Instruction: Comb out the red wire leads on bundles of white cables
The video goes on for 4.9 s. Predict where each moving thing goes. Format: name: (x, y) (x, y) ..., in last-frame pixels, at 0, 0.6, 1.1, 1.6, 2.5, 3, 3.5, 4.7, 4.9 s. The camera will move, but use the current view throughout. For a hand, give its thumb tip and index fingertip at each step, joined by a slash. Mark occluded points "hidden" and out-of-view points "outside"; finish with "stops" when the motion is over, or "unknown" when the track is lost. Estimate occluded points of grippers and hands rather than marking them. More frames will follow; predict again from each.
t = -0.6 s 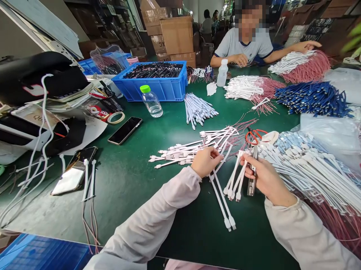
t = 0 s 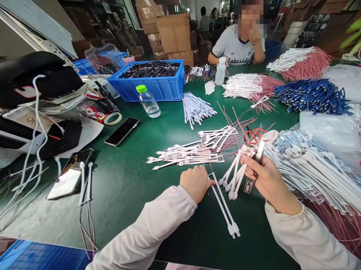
metal utility knife: (254, 168) (244, 178) (239, 180) (238, 189) (237, 186) (236, 187) (235, 192) (233, 204) (243, 183)
bundle of white cables with red leads: (228, 182) (226, 184) (225, 185) (220, 181) (218, 180) (222, 186) (219, 191) (212, 194) (213, 175)
left hand: (213, 179)/(201, 175) (220, 168)/(214, 161) (222, 170)/(218, 160) (218, 161)/(213, 160) (212, 166)/(217, 157) (217, 172)/(221, 164) (210, 156)/(218, 164) (224, 173)/(228, 186) (215, 159)/(220, 163)
right hand: (243, 155)/(245, 159) (228, 166)/(232, 173) (227, 167)/(229, 175) (220, 176)/(222, 176) (221, 174)/(226, 184) (220, 176)/(222, 179) (217, 179)/(224, 183) (237, 188)/(214, 191) (230, 176)/(224, 168)

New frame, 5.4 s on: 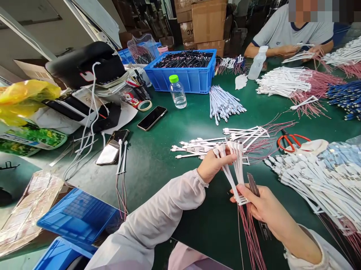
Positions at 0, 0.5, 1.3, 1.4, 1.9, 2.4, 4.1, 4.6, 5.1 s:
metal utility knife: (258, 206) (258, 207) (254, 185) (259, 181) (261, 201) (259, 205) hidden (303, 194) (292, 183)
bundle of white cables with red leads: (210, 142) (210, 142) (210, 142) (210, 142) (210, 142) (210, 142) (217, 144) (210, 114) (252, 184)
left hand: (239, 156)/(240, 154) (237, 153)/(240, 152) (243, 171)/(242, 166) (245, 172)/(242, 168) (245, 162)/(248, 157) (240, 159)/(246, 151) (218, 151)/(216, 142) (219, 117)/(213, 117) (251, 169)/(249, 176)
right hand: (236, 183)/(233, 195) (236, 183)/(232, 193) (244, 184)/(237, 192) (246, 179)/(240, 189) (237, 187)/(247, 200) (239, 185)/(242, 195) unknown

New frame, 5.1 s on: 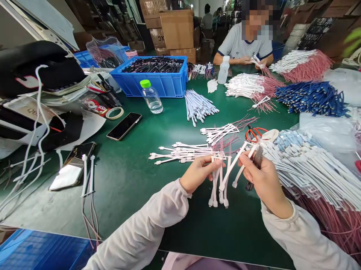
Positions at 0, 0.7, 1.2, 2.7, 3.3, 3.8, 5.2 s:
metal utility knife: (255, 167) (250, 170) (252, 172) (232, 188) (234, 186) (232, 185) hidden
bundle of white cables with red leads: (226, 174) (225, 174) (229, 179) (216, 186) (215, 179) (217, 184) hidden
left hand: (223, 161)/(224, 168) (221, 162)/(220, 163) (224, 168)/(227, 168) (224, 166)/(218, 167) (216, 163)/(213, 158) (217, 168)/(224, 158) (205, 150)/(212, 169)
right hand: (241, 155)/(241, 162) (237, 157)/(238, 164) (238, 157)/(240, 167) (217, 178)/(220, 172) (217, 176)/(218, 176) (220, 174)/(223, 177) unknown

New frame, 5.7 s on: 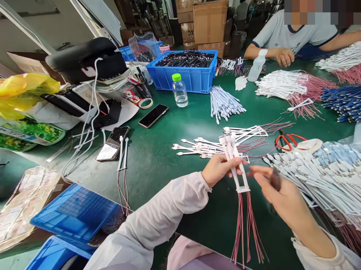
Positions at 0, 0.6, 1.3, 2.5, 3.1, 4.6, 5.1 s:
metal utility knife: (275, 184) (261, 200) (256, 188) (262, 201) (265, 196) (259, 196) (257, 208)
bundle of white cables with red leads: (236, 169) (236, 178) (234, 174) (235, 178) (238, 172) (234, 178) (231, 177)
left hand: (245, 159)/(249, 166) (240, 154)/(241, 152) (228, 142)/(229, 143) (229, 142)/(229, 142) (224, 137)/(230, 133) (238, 150)/(240, 149) (235, 148)/(239, 147)
right hand: (254, 177)/(249, 172) (238, 182)/(239, 198) (240, 183)/(243, 200) (240, 184)/(241, 203) (245, 182)/(242, 195) (240, 187)/(248, 207) (237, 185)/(240, 204)

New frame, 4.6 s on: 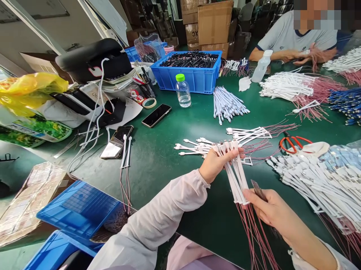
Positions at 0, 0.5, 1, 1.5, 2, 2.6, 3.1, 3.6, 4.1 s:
metal utility knife: (262, 199) (260, 211) (269, 193) (267, 197) (266, 196) (266, 198) (268, 197) (265, 187) (269, 190)
bundle of white cables with red leads: (236, 180) (234, 179) (219, 172) (224, 170) (224, 172) (222, 170) (222, 171) (222, 182) (222, 187)
left hand: (241, 151)/(243, 151) (239, 149)/(243, 149) (247, 157)/(243, 167) (247, 163)/(244, 165) (247, 164)/(237, 169) (247, 162)/(241, 167) (249, 163)/(243, 169) (247, 163)/(244, 172) (243, 173)/(239, 173)
right hand: (242, 190)/(251, 210) (239, 187)/(242, 206) (265, 175)/(253, 161) (260, 176)/(248, 164) (260, 176)/(250, 165) (259, 178)/(251, 163) (259, 178)/(251, 164) (263, 176)/(258, 178) (264, 174)/(260, 179)

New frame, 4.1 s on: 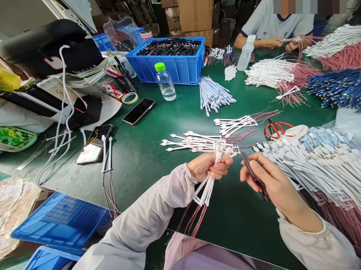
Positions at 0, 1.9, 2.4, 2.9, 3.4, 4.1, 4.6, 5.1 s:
metal utility knife: (255, 176) hidden hidden (296, 188) (256, 172) (263, 168) stops
bundle of white cables with red leads: (210, 178) (306, 140) hidden hidden hidden hidden hidden hidden
bundle of white cables with red leads: (238, 124) (238, 124) (238, 124) (238, 123) (249, 122) (238, 163) (236, 178) (238, 174)
left hand: (230, 163)/(226, 163) (270, 72)/(293, 82) unknown

